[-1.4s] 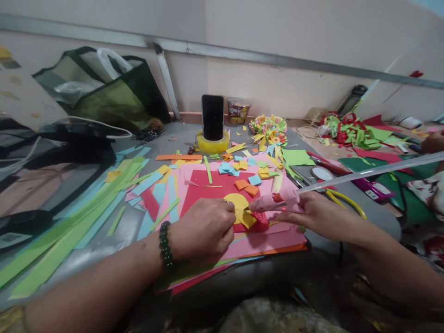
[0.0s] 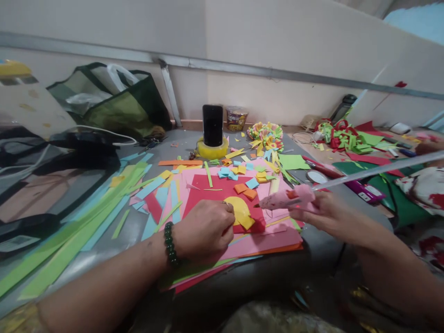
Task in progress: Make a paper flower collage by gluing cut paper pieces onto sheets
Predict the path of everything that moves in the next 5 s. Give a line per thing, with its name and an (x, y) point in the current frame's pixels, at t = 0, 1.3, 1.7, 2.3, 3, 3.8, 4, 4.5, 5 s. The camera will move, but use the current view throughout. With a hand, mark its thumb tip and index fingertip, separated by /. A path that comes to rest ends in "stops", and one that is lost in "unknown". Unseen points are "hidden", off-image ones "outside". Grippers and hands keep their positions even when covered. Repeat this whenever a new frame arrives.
folded blue paper piece: (252, 183) (252, 183) (252, 183) (252, 183) (253, 166) (259, 150) (255, 153) (314, 120) (240, 186)
folded orange paper piece: (240, 188) (240, 188) (240, 188) (240, 188) (247, 171) hidden hidden hidden hidden
folded orange paper piece: (250, 193) (250, 193) (250, 193) (250, 193) (258, 177) hidden hidden hidden hidden
left hand: (226, 226)/(222, 237) (226, 224)/(224, 236) (227, 224)/(225, 236) (227, 224)/(224, 235) (226, 224)/(224, 234) (232, 184)/(231, 170) (250, 174)/(247, 157) (239, 160)/(230, 159) (225, 169)/(222, 161)

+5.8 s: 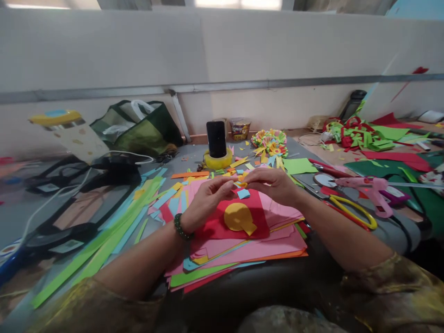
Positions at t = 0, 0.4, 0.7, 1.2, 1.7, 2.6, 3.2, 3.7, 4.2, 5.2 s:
folded yellow paper petal: (241, 182) (241, 190) (243, 191) (251, 213) (251, 217) stops
left hand: (239, 183)/(239, 180) (241, 191)/(235, 191) (241, 198)/(237, 197) (236, 220)/(240, 228) stops
right hand: (246, 184)/(241, 186) (242, 199)/(240, 190) (247, 199)/(244, 191) (257, 218)/(253, 214) (257, 220)/(251, 219) (262, 216)/(252, 227) (266, 209)/(253, 213) (263, 215)/(248, 221) (261, 217)/(250, 227) (258, 216)/(250, 221)

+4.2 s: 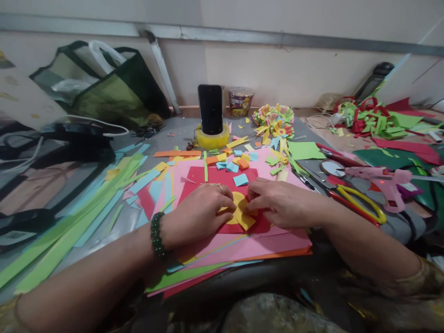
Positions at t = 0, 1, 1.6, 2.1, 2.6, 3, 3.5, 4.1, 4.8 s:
yellow paper circle: (236, 207) (236, 207) (236, 207) (236, 207) (231, 204) (229, 194) (235, 197) (237, 192) (236, 190)
folded yellow paper petal: (250, 212) (250, 210) (252, 211) (252, 210) (244, 209) (246, 194) (245, 202) hidden hidden
red paper sheet: (223, 196) (223, 196) (223, 196) (223, 196) (222, 194) (221, 190) (222, 186) stops
left hand: (232, 210)/(235, 220) (231, 211)/(236, 219) (231, 212)/(236, 218) (231, 210)/(234, 216) (229, 204)/(232, 195) (225, 226)/(231, 182) (223, 199)/(218, 211) (224, 195)/(215, 211) (224, 200)/(218, 214)
right hand: (260, 209)/(247, 219) (257, 207)/(247, 212) (261, 212)/(248, 214) (262, 207)/(250, 209) (254, 206)/(250, 212) (257, 196)/(253, 199) (253, 204)/(248, 204) (250, 199)/(245, 194) (242, 198)/(240, 201)

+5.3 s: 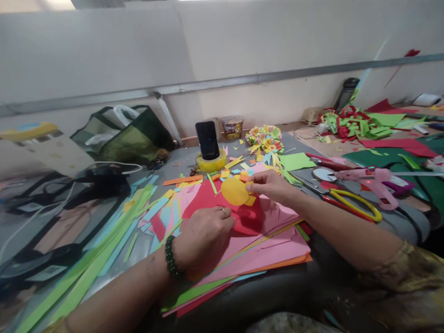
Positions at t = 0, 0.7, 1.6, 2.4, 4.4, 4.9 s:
pink hot glue gun: (372, 180) (372, 180) (372, 180) (372, 180) (372, 180) (341, 187)
yellow paper circle: (234, 191) (233, 205) (233, 216) stops
folded yellow paper petal: (250, 199) hidden (247, 223) stops
left hand: (223, 226)/(222, 237) (223, 206)/(230, 206) (216, 226)/(219, 235) (225, 226)/(235, 231) (227, 216)/(217, 227) (217, 226)/(226, 234)
right hand: (245, 188)/(252, 194) (245, 208)/(241, 212) (259, 209)/(250, 218) (249, 227)/(251, 220) (432, 195)/(413, 215) unknown

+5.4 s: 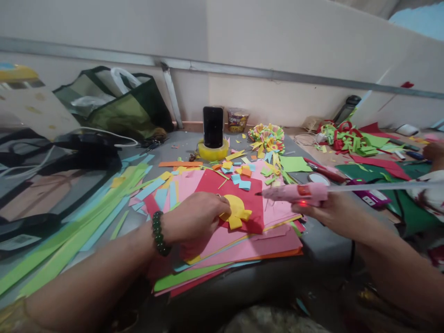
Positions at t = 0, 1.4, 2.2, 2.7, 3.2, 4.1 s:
pink hot glue gun: (304, 194) (270, 193) (310, 180) (363, 187) (359, 193) (359, 193)
right hand: (286, 201)/(287, 206) (261, 207)/(260, 212) (292, 190)/(280, 189) (339, 189)/(362, 202) (362, 198)/(370, 208) (251, 169)/(240, 170)

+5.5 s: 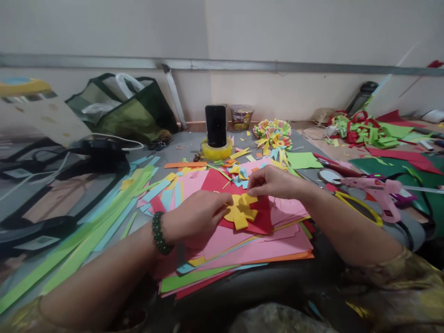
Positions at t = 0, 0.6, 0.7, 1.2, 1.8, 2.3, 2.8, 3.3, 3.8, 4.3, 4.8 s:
left hand: (224, 210)/(226, 214) (222, 215)/(239, 206) (223, 216)/(242, 207) (227, 216)/(238, 217) (229, 215)/(243, 209) (227, 216)/(239, 212) (223, 216)/(236, 214) (219, 214)/(230, 216) (220, 214)/(226, 218) (220, 214)/(224, 221) (230, 207)/(222, 214)
right hand: (248, 193)/(251, 195) (250, 199)/(251, 202) (250, 200)/(251, 202) (249, 199)/(251, 203) (249, 203)/(246, 206) (257, 198)/(244, 204) (253, 204)/(246, 214) (252, 204)/(245, 215) (248, 188)/(234, 191) (244, 158)/(243, 166) (270, 151)/(261, 138)

